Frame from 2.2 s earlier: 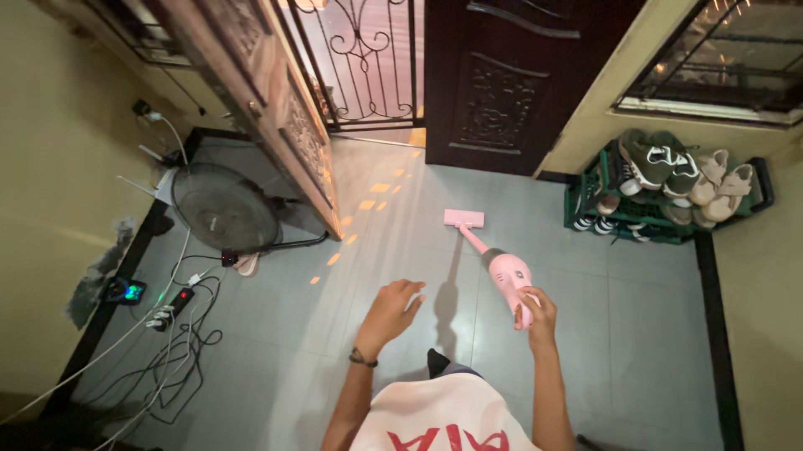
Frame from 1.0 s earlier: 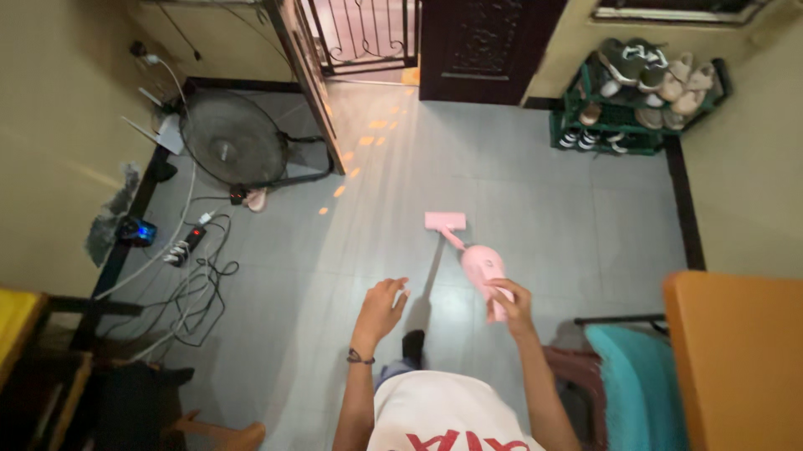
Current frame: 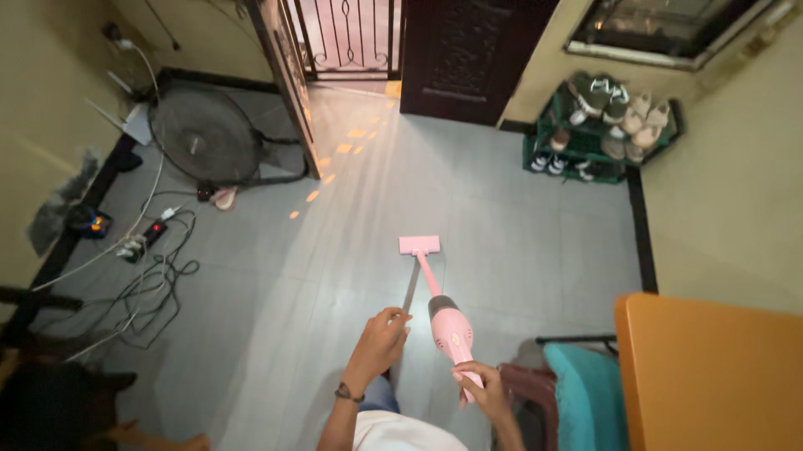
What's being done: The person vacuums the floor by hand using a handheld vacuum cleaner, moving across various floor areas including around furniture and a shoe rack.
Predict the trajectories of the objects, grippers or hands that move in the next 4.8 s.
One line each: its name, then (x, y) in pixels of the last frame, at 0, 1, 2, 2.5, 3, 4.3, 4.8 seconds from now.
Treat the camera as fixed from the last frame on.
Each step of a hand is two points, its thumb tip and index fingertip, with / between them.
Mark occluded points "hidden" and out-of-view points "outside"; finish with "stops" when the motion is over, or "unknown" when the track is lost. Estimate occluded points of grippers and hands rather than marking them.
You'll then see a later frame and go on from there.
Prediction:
pink handheld stick vacuum cleaner: (447, 318) (442, 160) (420, 128) (426, 147) (430, 236) (429, 363) (424, 241)
left hand: (405, 331)/(409, 317) (355, 201)/(359, 193) (380, 148)/(380, 140) (383, 193)/(385, 186) (358, 269)/(354, 241) (440, 426)/(429, 384) (445, 275)/(425, 253)
right hand: (457, 375)/(454, 371) (467, 190)/(465, 188) (439, 163)/(436, 156) (451, 166)/(453, 159) (449, 278)/(450, 266) (456, 416)/(461, 394) (516, 317)/(517, 307)

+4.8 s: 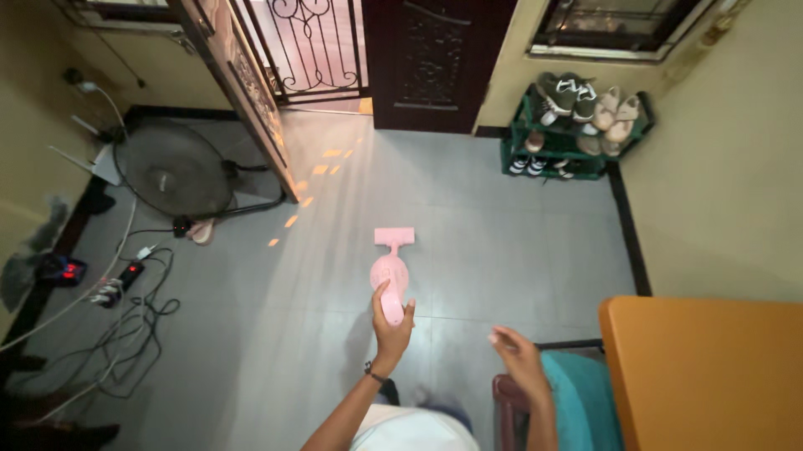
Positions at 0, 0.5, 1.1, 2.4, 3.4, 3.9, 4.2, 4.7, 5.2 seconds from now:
pink handheld stick vacuum cleaner: (389, 269) (389, 175) (394, 120) (343, 308) outside (282, 371) (283, 318) (286, 220) (317, 124)
left hand: (413, 303)/(390, 282) (404, 199)/(396, 196) (413, 140)/(406, 138) (352, 356)/(338, 317) outside (300, 417)/(268, 387) (301, 351)/(272, 327) (300, 248)/(275, 231) (327, 147)/(307, 134)
right hand: (490, 340)/(491, 329) (480, 234)/(482, 229) (473, 203)/(475, 196) (447, 371)/(448, 355) outside (416, 422)/(418, 399) (384, 333)/(387, 314) (385, 239)/(387, 228) (379, 130)/(379, 124)

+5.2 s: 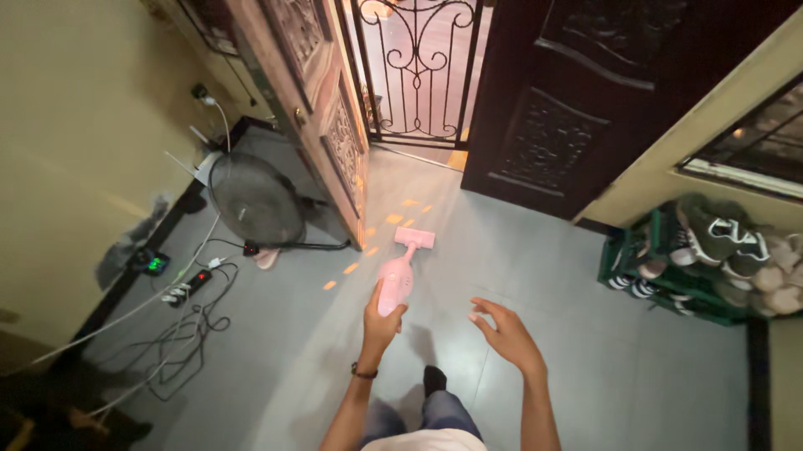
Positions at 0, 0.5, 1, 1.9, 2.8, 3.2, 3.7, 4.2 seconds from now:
pink handheld stick vacuum cleaner: (398, 272) (393, 243) (390, 293) outside outside outside outside (360, 405)
left hand: (402, 307)/(384, 278) (394, 278)/(379, 249) (392, 336)/(379, 299) outside outside outside outside outside/(342, 416)
right hand: (470, 316)/(472, 299) (521, 339)/(522, 329) (503, 372)/(504, 356) outside outside outside outside outside

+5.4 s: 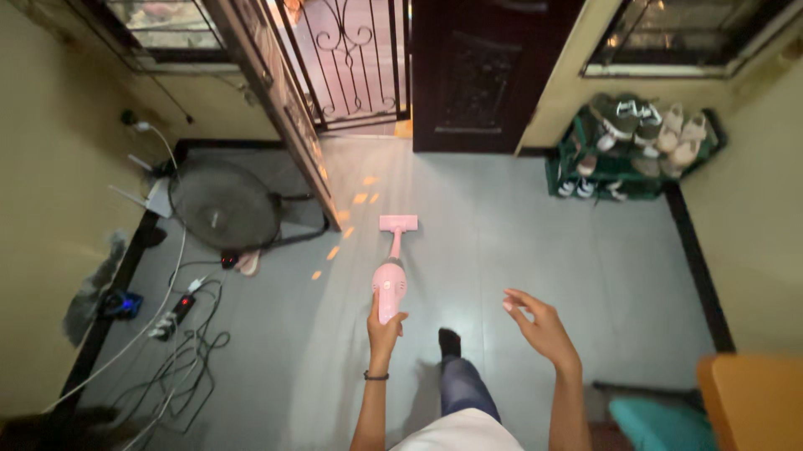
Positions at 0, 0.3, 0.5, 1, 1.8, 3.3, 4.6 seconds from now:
pink handheld stick vacuum cleaner: (390, 274) (393, 360) (380, 399) outside outside (458, 234) (392, 433)
left hand: (405, 316)/(379, 288) (404, 424)/(380, 387) outside/(368, 431) outside outside (467, 278)/(449, 244) outside/(375, 450)
right hand: (507, 309)/(508, 295) (476, 431)/(475, 410) outside outside outside (555, 288)/(552, 277) outside

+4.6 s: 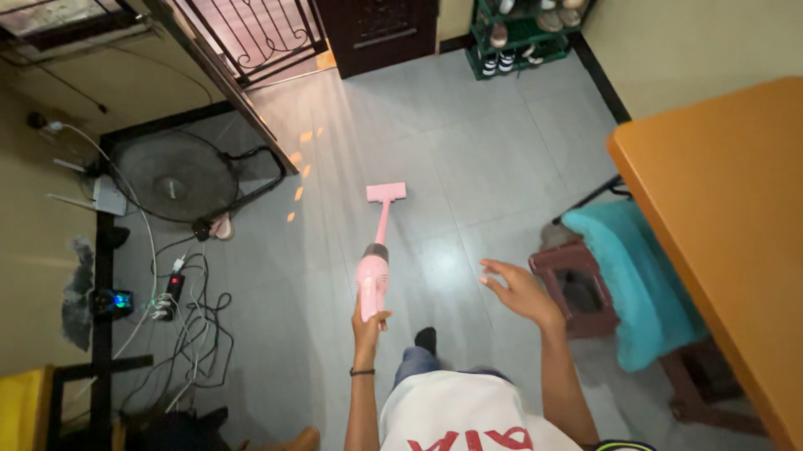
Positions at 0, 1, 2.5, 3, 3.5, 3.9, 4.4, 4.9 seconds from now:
pink handheld stick vacuum cleaner: (373, 266) (433, 401) (403, 137) (369, 93) (376, 109) (394, 126) (437, 246) (504, 357)
left hand: (387, 315)/(364, 285) outside/(429, 419) (429, 151)/(410, 150) (422, 114)/(392, 110) (325, 143)/(318, 137) (325, 211)/(323, 202) (363, 313)/(368, 307) (465, 388)/(465, 375)
right hand: (482, 280)/(482, 262) outside/(588, 438) (426, 158)/(425, 139) (388, 104)/(379, 102) (403, 110)/(398, 117) (422, 130)/(421, 126) (465, 281)/(462, 274) (544, 408)/(535, 395)

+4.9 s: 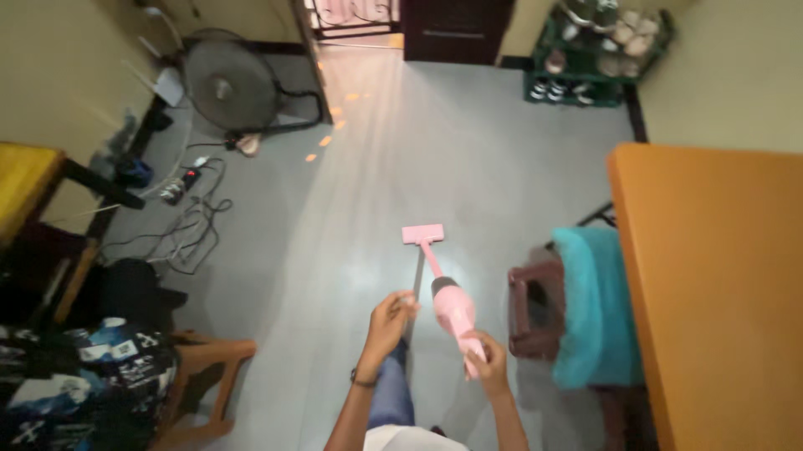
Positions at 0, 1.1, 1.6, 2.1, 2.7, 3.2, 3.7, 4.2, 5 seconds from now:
pink handheld stick vacuum cleaner: (450, 299) (445, 253) (449, 195) (474, 90) (473, 37) (456, 85) (442, 151) (464, 197) (499, 314)
left hand: (407, 306)/(411, 298) (334, 261)/(338, 257) (370, 183)/(378, 185) (409, 82)/(413, 89) (401, 69)/(404, 65) (410, 100)/(406, 94) (339, 196)/(330, 187) (385, 191)/(381, 178) (426, 326)/(425, 314)
right hand: (467, 351)/(464, 340) (450, 286)/(450, 277) (456, 230)/(456, 226) (477, 110)/(478, 106) (478, 53)/(478, 53) (458, 106)/(459, 107) (445, 185)/(445, 180) (473, 223)/(471, 219) (514, 367)/(512, 357)

